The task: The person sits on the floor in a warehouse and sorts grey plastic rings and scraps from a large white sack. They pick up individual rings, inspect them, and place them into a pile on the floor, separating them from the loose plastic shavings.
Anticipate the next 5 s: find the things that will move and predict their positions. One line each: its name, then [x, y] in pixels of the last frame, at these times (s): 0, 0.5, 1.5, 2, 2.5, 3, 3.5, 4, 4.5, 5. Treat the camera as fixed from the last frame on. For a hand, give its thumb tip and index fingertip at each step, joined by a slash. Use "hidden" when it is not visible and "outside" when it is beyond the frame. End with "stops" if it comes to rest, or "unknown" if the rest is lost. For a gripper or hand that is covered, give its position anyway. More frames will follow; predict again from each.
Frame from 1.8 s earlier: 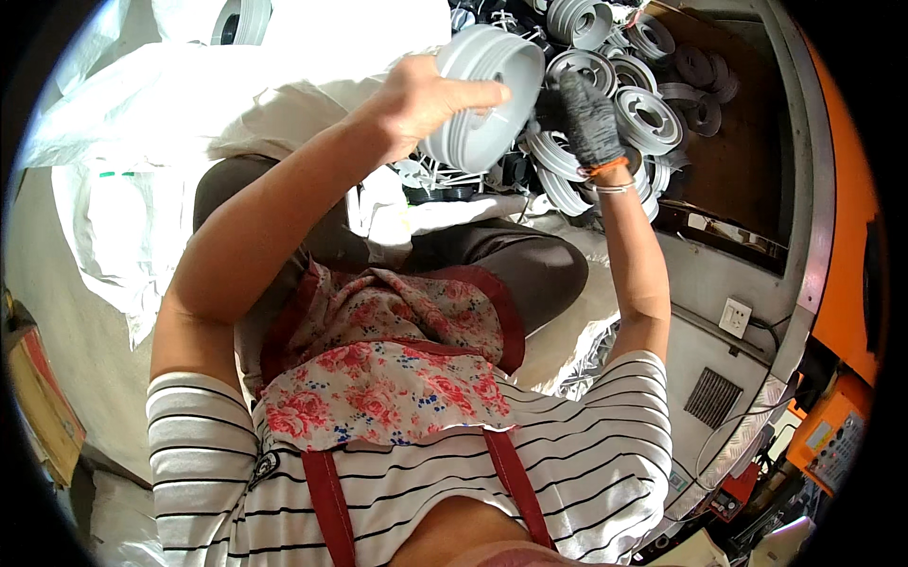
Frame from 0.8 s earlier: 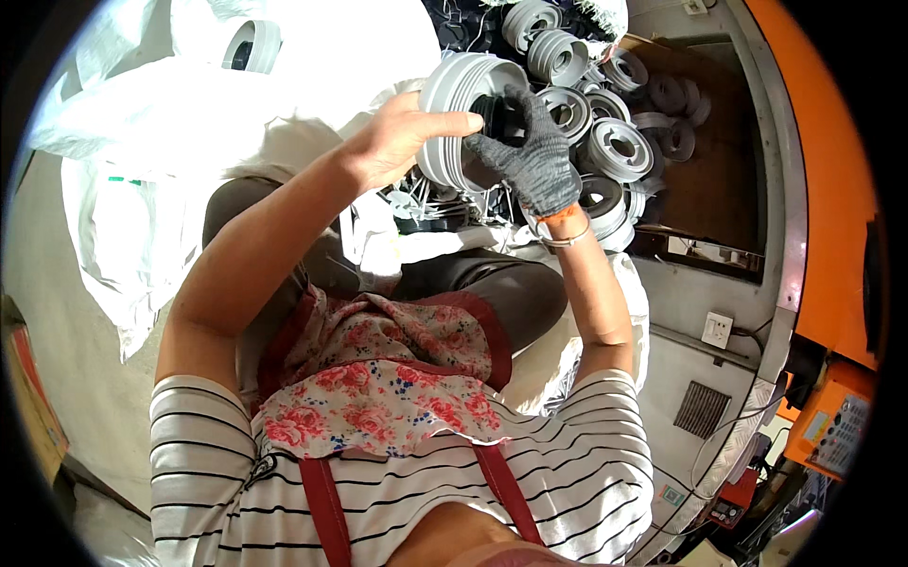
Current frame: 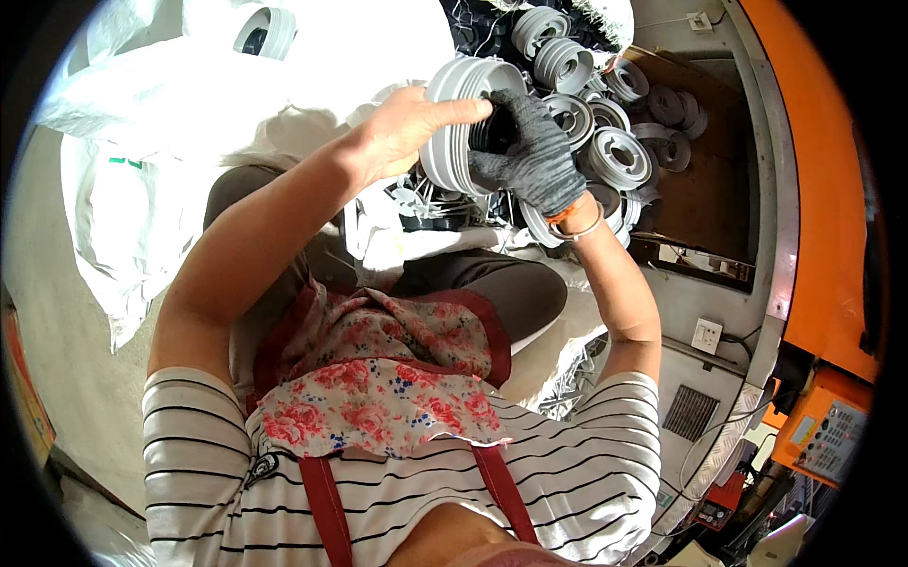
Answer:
grey plastic ring: [471, 125] [486, 103] hidden hidden hidden hidden hidden hidden hidden hidden
grey plastic ring: hidden hidden [444, 95] [439, 84] [486, 115] [479, 127] [285, 14] [273, 9] stops
grey plastic ring: [567, 122] [567, 122] [567, 122] [567, 122] [567, 122] [567, 122] [567, 122] [549, 93] [459, 92] [480, 117]
black plastic cap: hidden hidden hidden [460, 213] [506, 113] [508, 125] hidden hidden hidden hidden
black plastic cap: hidden hidden hidden hidden hidden hidden hidden [483, 178] [480, 199] [500, 121]
left hand: [488, 109]/[480, 111] [502, 140]/[487, 107] [466, 61]/[458, 68] [463, 73]/[449, 81] [487, 100]/[500, 95] [490, 126]/[495, 108] [403, 55]/outside [455, 93]/[425, 80] [456, 91]/[452, 73] [487, 107]/[493, 101]
right hand: [478, 149]/[495, 92] [500, 125]/[494, 125] [456, 232]/[461, 224] [454, 214]/[457, 207] [485, 134]/[517, 87] [478, 142]/[492, 109] [513, 119]/[530, 107] [540, 117]/[553, 100] [485, 199]/[495, 183] [484, 141]/[508, 103]

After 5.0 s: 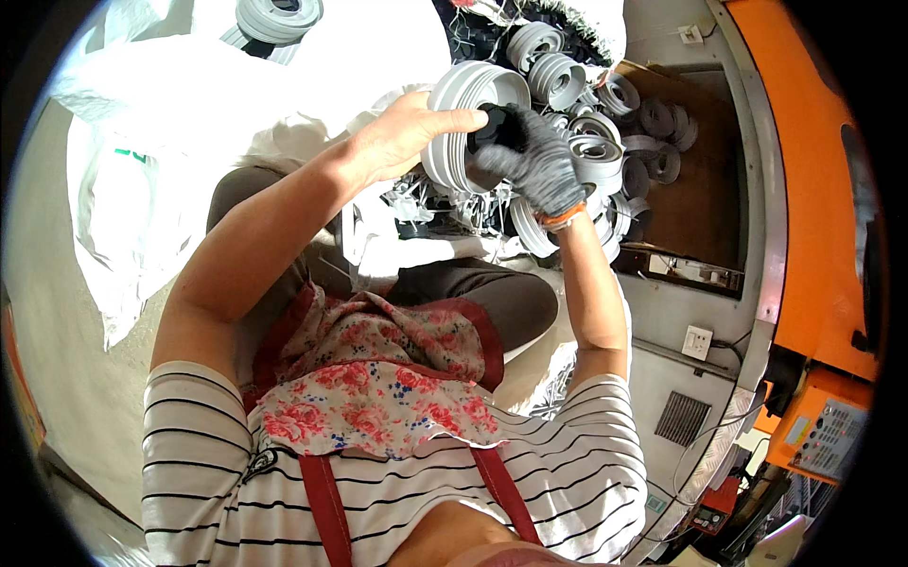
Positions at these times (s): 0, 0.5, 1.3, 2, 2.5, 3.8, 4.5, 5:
grey plastic ring: [475, 126] [473, 139] [476, 109] [274, 17] stops
grey plastic ring: hidden hidden hidden [548, 137] [441, 143] [474, 125] [478, 111] [480, 88]
black plastic cap: [495, 129] [485, 145] hidden hidden hidden [273, 17] stops
left hand: [482, 117]/[488, 112] [479, 131]/[488, 125] [485, 147]/[475, 104] [449, 102]/[429, 80] [478, 121]/[459, 116] [476, 105]/[480, 101] [479, 114]/[483, 90] [478, 124]/[461, 70]
right hand: [478, 150]/[501, 115] [481, 168]/[488, 113] [484, 140]/[471, 147] [542, 151]/[544, 151] [513, 97]/[519, 89] [514, 125]/[510, 99] [480, 116]/[486, 120] [478, 100]/[469, 85]

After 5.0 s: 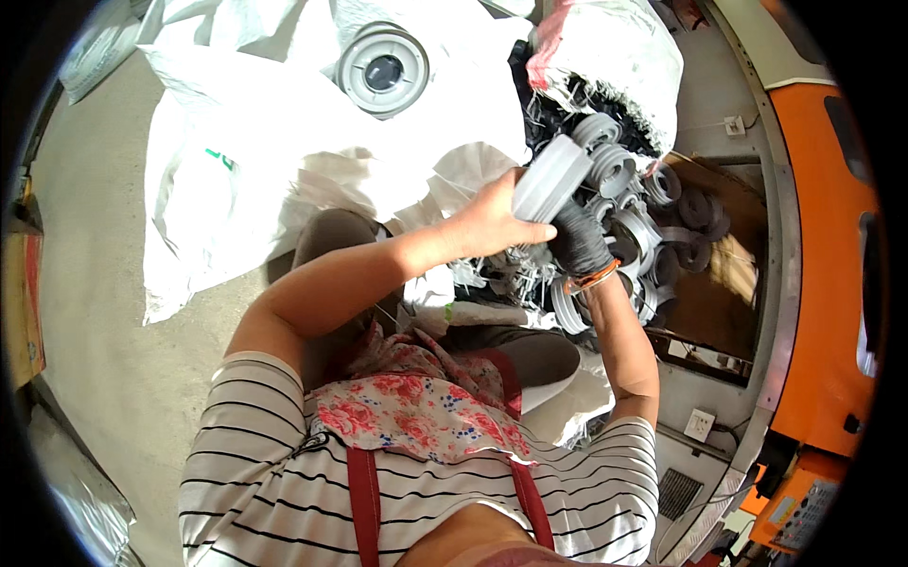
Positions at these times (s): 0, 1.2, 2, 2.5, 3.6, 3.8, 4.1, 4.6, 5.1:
grey plastic ring: [550, 181] [368, 15] hidden hidden hidden hidden hidden hidden hidden
grey plastic ring: hidden hidden hidden [640, 224] [617, 178] [614, 167] hidden hidden hidden
white woven sack: [312, 142] [337, 70] [417, 42] [475, 54] stops
right hand: [551, 201]/[544, 182] outside [408, 180]/[410, 165] [648, 235]/[656, 249] [637, 212]/[638, 198] [667, 289]/[661, 289] [629, 281]/[623, 283] [641, 191]/[649, 190] [575, 162]/[577, 142]

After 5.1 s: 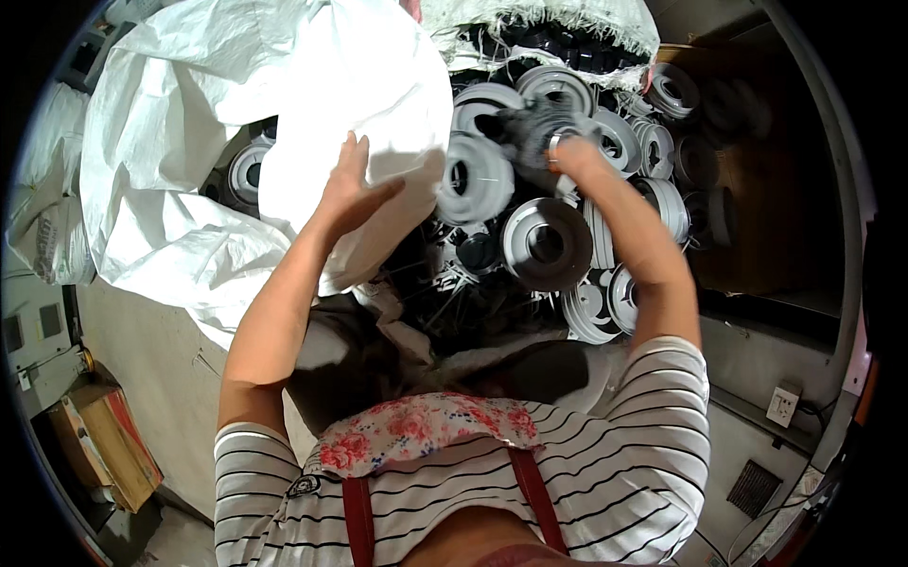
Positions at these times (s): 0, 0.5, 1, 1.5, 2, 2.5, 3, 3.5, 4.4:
grey plastic ring: [546, 244] [546, 244] [546, 244] [546, 244] [546, 244] [483, 263] [396, 308] [419, 314] [234, 268]
grey plastic ring: hidden hidden hidden hidden hidden [532, 344] [532, 344] [532, 344] [432, 277]
white woven sack: [270, 163] [270, 163] [265, 170] [264, 171] [254, 154] stops
black plastic cap: hidden hidden hidden [513, 201] [561, 373] [571, 407] [415, 316] [350, 285] [232, 223]
left hand: [398, 183]/[374, 129] [305, 155]/[296, 147] [363, 143]/[350, 141] [355, 222]/[360, 197] [440, 334]/[452, 305] [486, 317]/[488, 289] [381, 314]/[394, 302] [395, 356]/[403, 311] [417, 308]/[418, 282]
right hand: [521, 142]/[519, 108] [412, 89]/[412, 67] [433, 171]/[424, 153] [507, 205]/[535, 181] [573, 319]/[584, 315] [558, 355]/[576, 333] [402, 322]/[430, 272] [425, 301]/[422, 275] [433, 315]/[446, 299]

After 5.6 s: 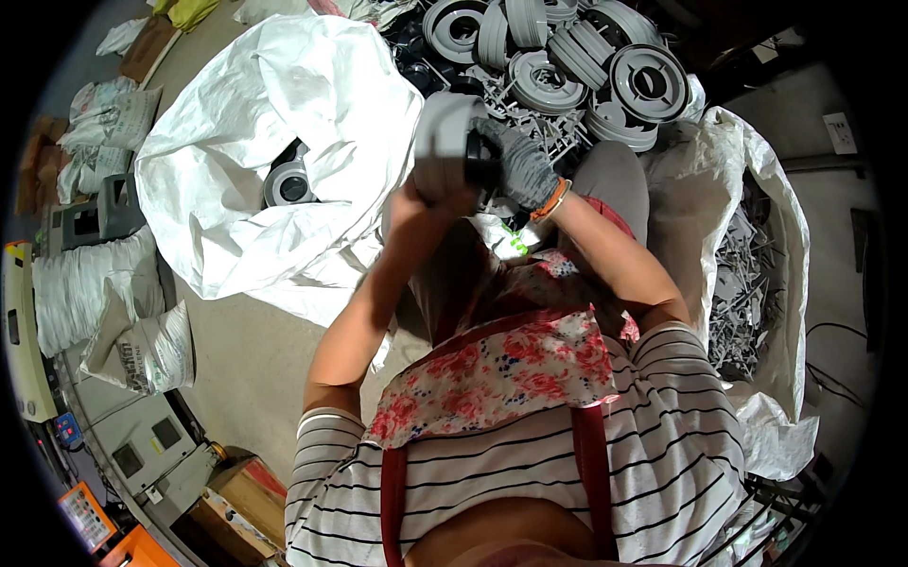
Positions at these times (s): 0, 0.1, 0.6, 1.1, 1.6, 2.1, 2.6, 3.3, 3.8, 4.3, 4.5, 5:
grey plastic ring: [451, 149] [452, 153] [268, 127] [285, 178] [285, 178] [285, 178] [285, 178] [285, 178] hidden hidden hidden hidden
grey plastic ring: [548, 81] [548, 81] [540, 77] [483, 155] [396, 157] [431, 155] [432, 157] [326, 131] [260, 161] stops
grey plastic ring: [526, 21] [526, 21] [526, 21] [526, 21] [526, 21] [526, 21] [526, 21] [526, 21] [504, 31] [425, 156] [390, 183] [435, 170]
black plastic cap: [482, 159] [488, 169] [266, 121] hidden hidden hidden hidden hidden hidden hidden hidden hidden
black plastic cap: hidden hidden hidden hidden hidden hidden hidden hidden hidden hidden [449, 122] [458, 170]
left hand: [459, 193]/[445, 172] [458, 218]/[447, 174] [351, 178]/[307, 141] [432, 167]/[442, 154] [397, 170]/[397, 153] [426, 176]/[436, 165] [445, 190]/[436, 169] [371, 174]/[291, 154] [423, 176]/[404, 143] [415, 180]/[429, 167] [396, 191]/[409, 175] [423, 186]/[438, 172]
right hand: [470, 165]/[460, 128] [465, 154]/[452, 130] [531, 103]/[539, 80] [503, 116]/[491, 89] [471, 102]/[478, 90] [458, 180]/[440, 124] [441, 183]/[440, 147] [454, 106]/[478, 87] [493, 75]/[504, 47] [454, 104]/[471, 89] [458, 114]/[465, 105] [449, 181]/[436, 143]

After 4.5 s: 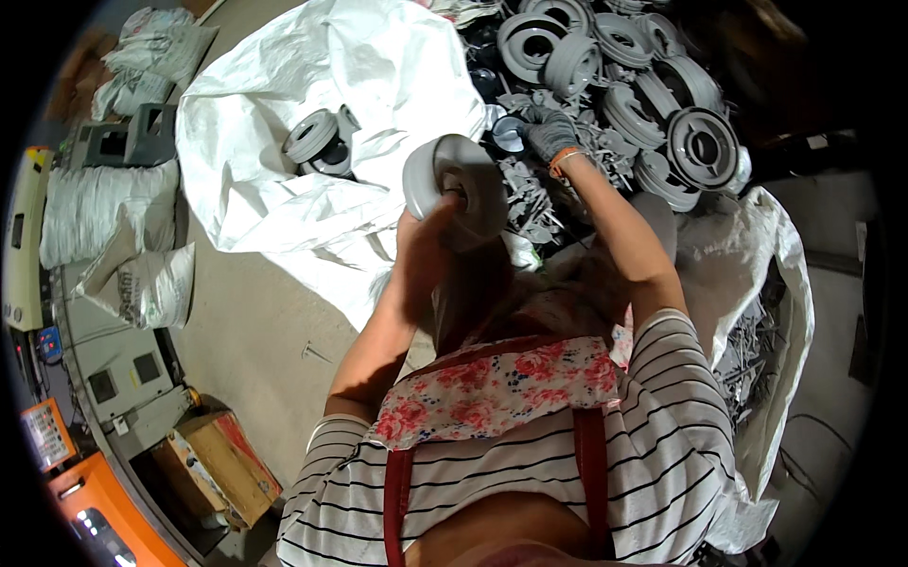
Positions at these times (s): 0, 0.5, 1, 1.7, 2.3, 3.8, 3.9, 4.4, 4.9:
grey plastic ring: [454, 190] [498, 187] [493, 191] [373, 126] [334, 135] [334, 135] [334, 135] [334, 135] hidden
grey plastic ring: [572, 65] [572, 65] [572, 65] [572, 65] [519, 134] [487, 175] [485, 165] [484, 159] [331, 107]
black plastic cap: [509, 133] [511, 186] [506, 185] [414, 154] [339, 136] [339, 136] [339, 136] [339, 136] hidden
left hand: [451, 194]/[466, 180] [479, 197]/[495, 185] [479, 200]/[496, 185] [419, 162]/[358, 124] [459, 148]/[476, 127] [480, 196]/[485, 179] [492, 203]/[483, 178] [496, 208]/[483, 177] [370, 156]/[314, 134]
right hand: [522, 129]/[530, 122] [503, 197]/[500, 156] [508, 206]/[489, 169] [515, 104]/[539, 99] [570, 93]/[551, 97] [508, 208]/[486, 145] [501, 189]/[497, 132] [503, 202]/[513, 178] [516, 86]/[527, 61]

